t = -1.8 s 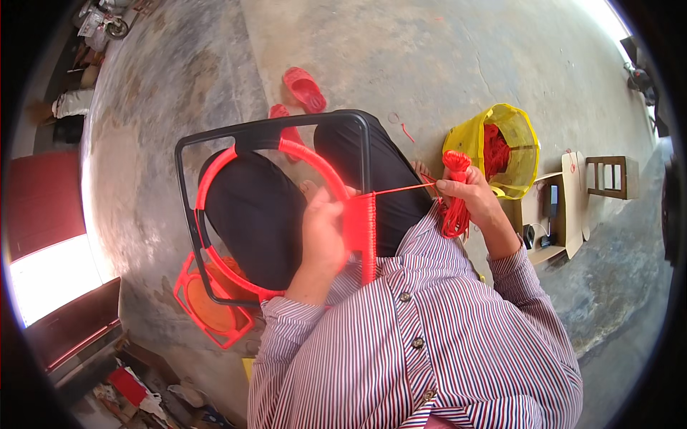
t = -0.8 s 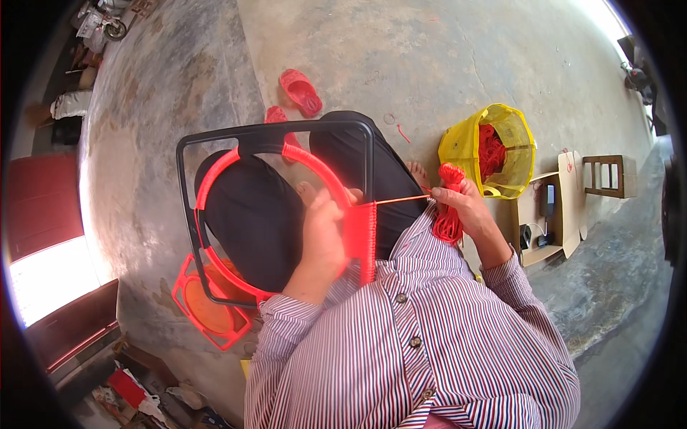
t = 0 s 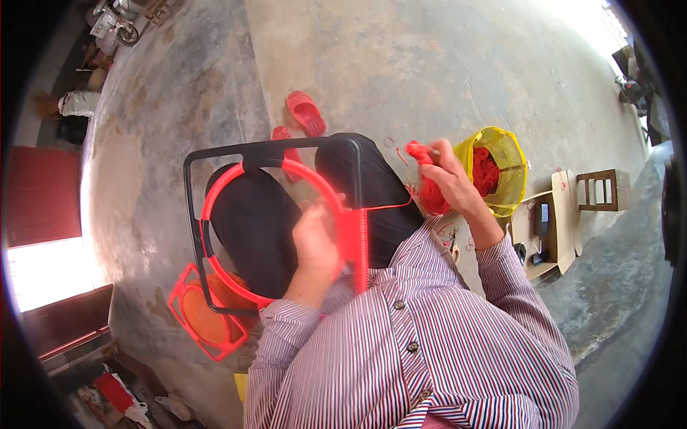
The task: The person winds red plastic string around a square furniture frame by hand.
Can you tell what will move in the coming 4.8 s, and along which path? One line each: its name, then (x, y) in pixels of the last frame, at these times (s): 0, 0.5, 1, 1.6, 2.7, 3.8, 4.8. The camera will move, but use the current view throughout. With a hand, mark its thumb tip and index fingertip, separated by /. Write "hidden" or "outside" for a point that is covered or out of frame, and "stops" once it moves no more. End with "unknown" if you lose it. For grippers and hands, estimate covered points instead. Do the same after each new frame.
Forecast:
bundle of red plastic string: (428, 179) (349, 153) (430, 190) (408, 229) (352, 161) (433, 174) (387, 175)
left hand: (320, 211)/(332, 195) (311, 210)/(326, 182) (360, 205)/(360, 204) (350, 206)/(350, 208) (354, 206)/(353, 204) (327, 200)/(330, 191) (348, 202)/(353, 201)
right hand: (423, 168)/(423, 153) (375, 171)/(387, 142) (468, 176)/(455, 172) (386, 227)/(388, 210) (348, 174)/(340, 124) (443, 148)/(429, 147) (396, 177)/(393, 165)

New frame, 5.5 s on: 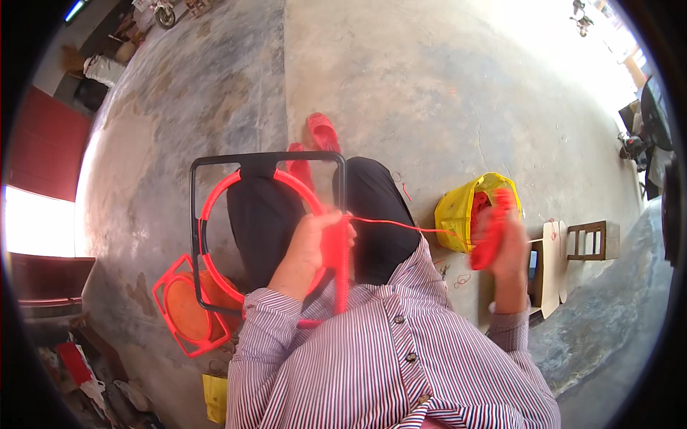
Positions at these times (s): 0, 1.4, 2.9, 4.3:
black square frame with red ring: (269, 234) (287, 228) (280, 228) (279, 231)
bundle of red plastic string: (491, 231) (417, 244) (340, 185) (355, 207)
left hand: (338, 211)/(335, 215) (363, 222)/(363, 227) (317, 201)/(346, 202) (352, 217)/(347, 214)
right hand: (507, 210)/(494, 209) (419, 245)/(412, 242) (369, 220)/(373, 201) (361, 197)/(361, 197)

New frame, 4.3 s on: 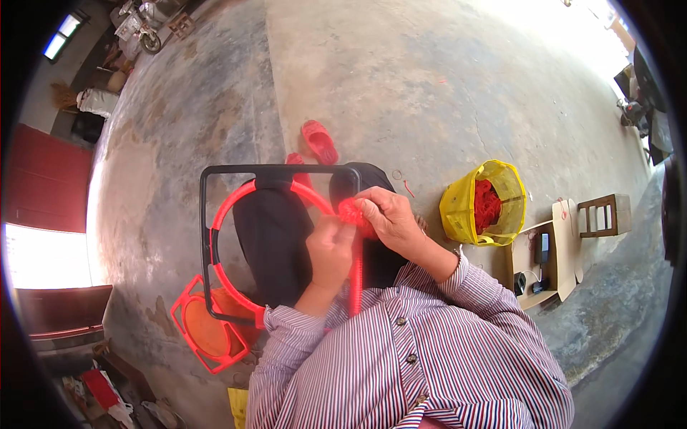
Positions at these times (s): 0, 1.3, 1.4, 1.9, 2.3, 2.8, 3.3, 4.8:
bundle of red plastic string: (353, 213) (380, 219) (392, 209) (436, 203) (460, 221) (501, 211) (368, 212) (413, 193)
left hand: (352, 224)/(347, 221) (313, 208)/(317, 211) (315, 209)/(318, 212) (344, 216)/(345, 213) (347, 222)/(348, 225) (341, 219)/(337, 219) (356, 232)/(355, 232) (325, 222)/(316, 203)
right hand: (358, 203)/(358, 202) (377, 233)/(367, 216) (386, 225)/(379, 205) (425, 193)/(422, 183) (452, 225)/(451, 211) (497, 208)/(492, 199) (369, 214)/(360, 163) (407, 190)/(404, 177)

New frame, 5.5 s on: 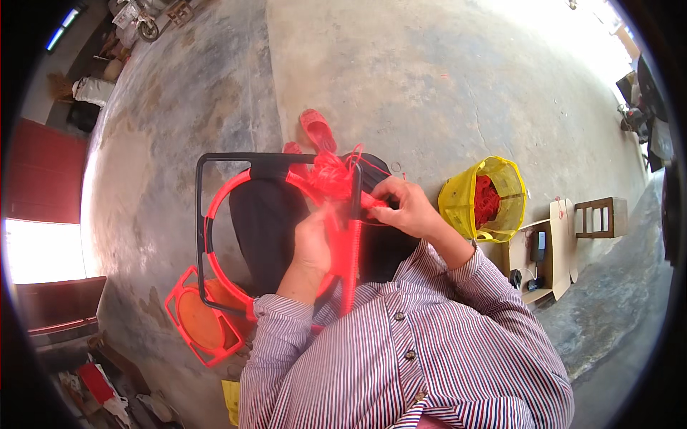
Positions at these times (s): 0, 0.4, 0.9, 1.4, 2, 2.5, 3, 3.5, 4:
black square frame with red ring: (279, 236) (278, 237) (279, 237) (274, 239) (287, 231) (273, 239) (265, 241) (273, 238) (274, 237)
bundle of red plastic string: (341, 184) (484, 244) (393, 240) (477, 205) (363, 196) (411, 238) (494, 245) (375, 175) (333, 173)
left hand: (316, 204)/(340, 202) (351, 214)/(359, 218) (353, 214)/(358, 219) (344, 212)/(348, 215) (359, 219)/(359, 223) (340, 214)/(339, 219) (328, 209)/(335, 205) (323, 214)/(320, 192) (314, 205)/(340, 198)
right hand: (374, 211)/(375, 199) (524, 202)/(506, 193) (385, 225)/(389, 211) (479, 191)/(478, 178) (361, 195)/(355, 166) (424, 227)/(421, 218) (497, 221)/(493, 224) (383, 180)/(374, 158) (371, 205)/(376, 183)

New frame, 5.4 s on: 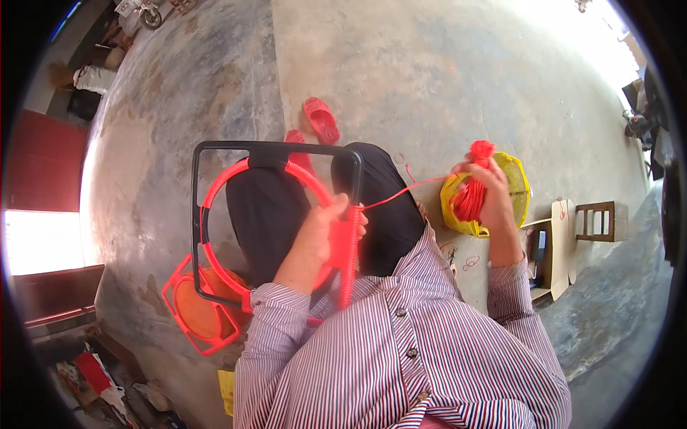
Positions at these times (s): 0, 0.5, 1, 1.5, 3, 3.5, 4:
bundle of red plastic string: (473, 183) (376, 199) (406, 217) (470, 236) (375, 184) (505, 280) (435, 230)
left hand: (349, 199)/(351, 206) (360, 206)/(363, 213) (351, 200)/(355, 209) (340, 196)/(345, 198) (345, 199)/(366, 209) (353, 201)/(359, 208) (347, 199)/(352, 205)
right hand: (475, 174)/(467, 161) (373, 200)/(366, 149) (415, 209)/(419, 192) (468, 207)/(468, 218) (410, 191)/(407, 183) (545, 238)/(508, 250) (450, 228)/(438, 209)

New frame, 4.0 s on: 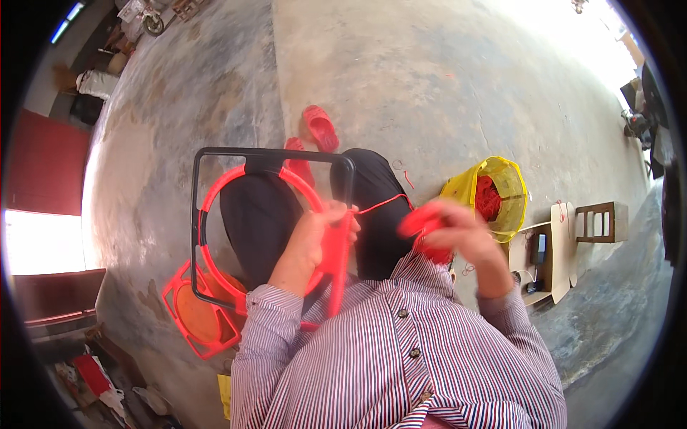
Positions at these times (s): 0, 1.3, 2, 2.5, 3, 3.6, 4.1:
bundle of red plastic string: (429, 233) (439, 212) (405, 224) (422, 196) (358, 167) (513, 225) (392, 216)
left hand: (343, 204)/(348, 210) (345, 207)/(346, 211) (341, 206)/(349, 204) (341, 211)/(347, 204) (313, 202)/(331, 187) (345, 208)/(350, 209) (343, 205)/(348, 206)
right hand: (444, 230)/(432, 212) (428, 199)/(423, 187) (382, 220)/(388, 225) (410, 184)/(410, 174) (368, 186)/(380, 156) (531, 188)/(518, 185) (381, 223)/(379, 214)

